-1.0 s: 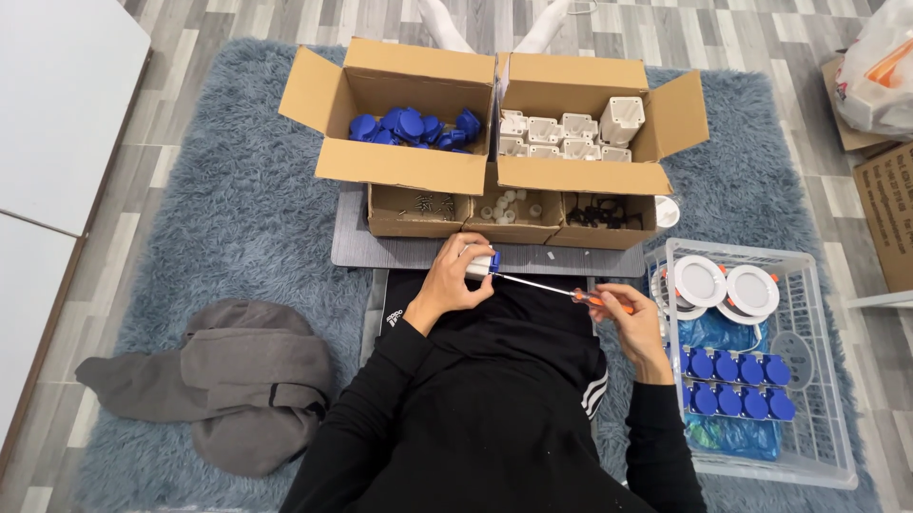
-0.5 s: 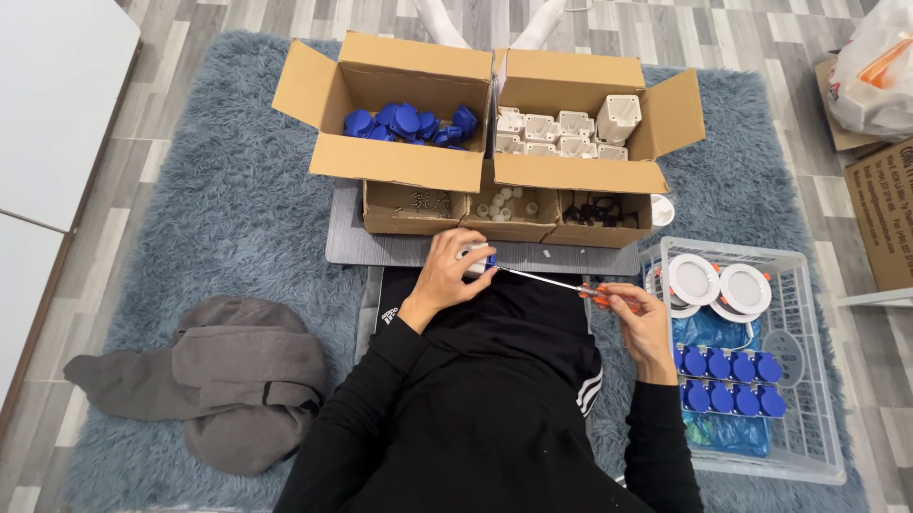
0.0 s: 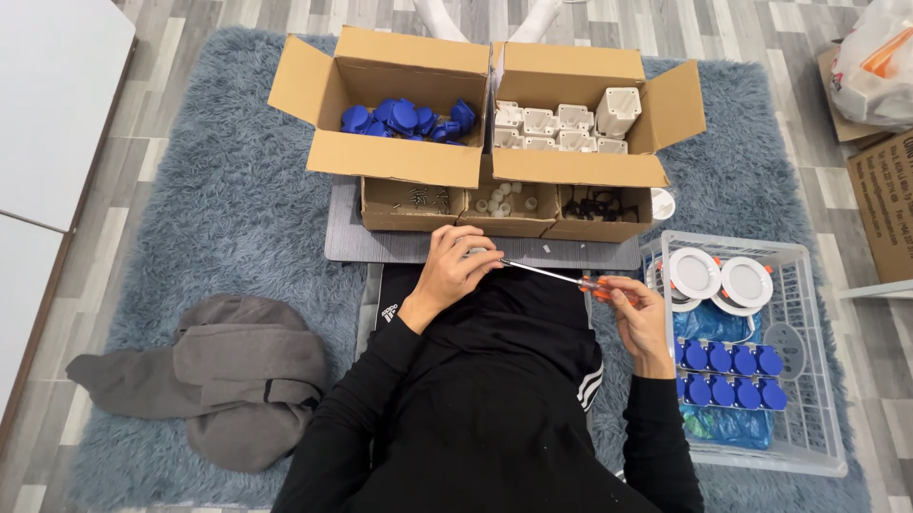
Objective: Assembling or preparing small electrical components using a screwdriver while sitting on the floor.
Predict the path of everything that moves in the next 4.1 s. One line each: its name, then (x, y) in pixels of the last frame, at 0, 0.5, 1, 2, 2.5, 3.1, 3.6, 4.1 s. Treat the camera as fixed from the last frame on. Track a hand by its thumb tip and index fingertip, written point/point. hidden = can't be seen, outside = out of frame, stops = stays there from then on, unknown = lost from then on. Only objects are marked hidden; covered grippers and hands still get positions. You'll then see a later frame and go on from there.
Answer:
orange-handled screwdriver: (581, 284) (589, 267) (587, 266) (573, 282) (572, 281) (569, 286) stops
left hand: (502, 259)/(502, 253) (438, 201)/(432, 207) (483, 278)/(490, 234) (497, 275)/(490, 263) (493, 270)/(486, 265) (495, 265)/(487, 262) stops
right hand: (615, 288)/(610, 280) (623, 287)/(622, 271) (628, 284)/(625, 267) (620, 283)/(611, 275) (616, 282)/(608, 275) (596, 292)/(596, 282) (601, 283)/(588, 281) (599, 284)/(586, 282)

